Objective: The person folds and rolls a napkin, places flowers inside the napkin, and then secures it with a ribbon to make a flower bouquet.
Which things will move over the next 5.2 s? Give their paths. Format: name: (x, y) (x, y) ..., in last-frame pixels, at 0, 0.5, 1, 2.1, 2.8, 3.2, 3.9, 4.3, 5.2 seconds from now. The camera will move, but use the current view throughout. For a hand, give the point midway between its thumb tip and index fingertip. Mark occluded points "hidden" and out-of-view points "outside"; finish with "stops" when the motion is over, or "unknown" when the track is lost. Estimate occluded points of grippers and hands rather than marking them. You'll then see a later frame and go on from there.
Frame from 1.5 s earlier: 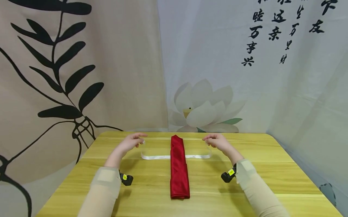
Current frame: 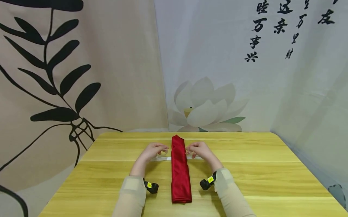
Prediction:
white satin ribbon: (170, 159) (170, 159) (170, 159) (170, 159) (182, 149) (182, 148) (181, 149) (181, 150) (180, 147)
left hand: (164, 148) (163, 149) (166, 147) (169, 143) (169, 145) (170, 147) (176, 150) (177, 150) (168, 145)

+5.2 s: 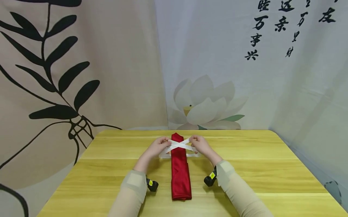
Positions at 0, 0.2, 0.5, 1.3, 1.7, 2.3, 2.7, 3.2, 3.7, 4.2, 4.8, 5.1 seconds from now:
white satin ribbon: (179, 145) (179, 145) (180, 148) (179, 151) stops
left hand: (168, 143) (164, 142) (161, 145) (160, 148) (161, 148) (147, 147) (138, 149) (133, 150) stops
right hand: (186, 141) (187, 141) (189, 144) (188, 147) (191, 147) (199, 149) (203, 150) (208, 151) (213, 153) (216, 153) (218, 154) (219, 154)

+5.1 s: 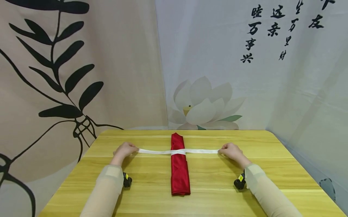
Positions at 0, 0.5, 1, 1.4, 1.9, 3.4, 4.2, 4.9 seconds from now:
left hand: (134, 150) (132, 144) (164, 143) (172, 147) (173, 151) stops
right hand: (217, 153) (220, 147) (186, 143) (177, 148) (177, 151) (185, 148) (183, 147) (175, 153)

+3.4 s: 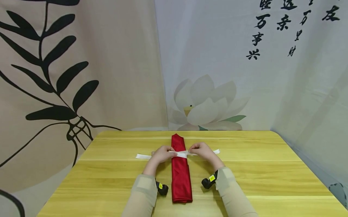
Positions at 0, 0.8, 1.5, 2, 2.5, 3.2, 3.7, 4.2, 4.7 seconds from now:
right hand: (186, 151) (184, 149) (176, 156) (175, 157) (178, 156) (178, 158) (178, 157) (180, 158) (176, 158)

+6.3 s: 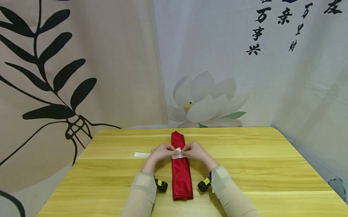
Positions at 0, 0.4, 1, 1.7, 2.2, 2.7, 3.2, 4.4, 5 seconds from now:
right hand: (179, 154) (178, 154) (186, 155) (179, 155) (178, 154) (186, 152) (182, 155) (182, 153) (182, 151)

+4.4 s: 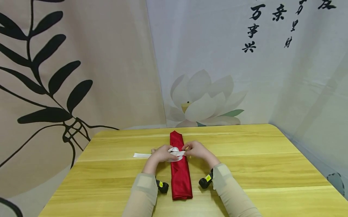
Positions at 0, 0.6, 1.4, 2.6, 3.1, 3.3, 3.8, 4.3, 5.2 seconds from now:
left hand: (173, 156) (173, 156) (173, 154) (173, 155) (172, 157) (170, 157) (165, 156) stops
right hand: (180, 152) (180, 151) (179, 155) (180, 151) (182, 150) (183, 149) (184, 149) (184, 147) (191, 150)

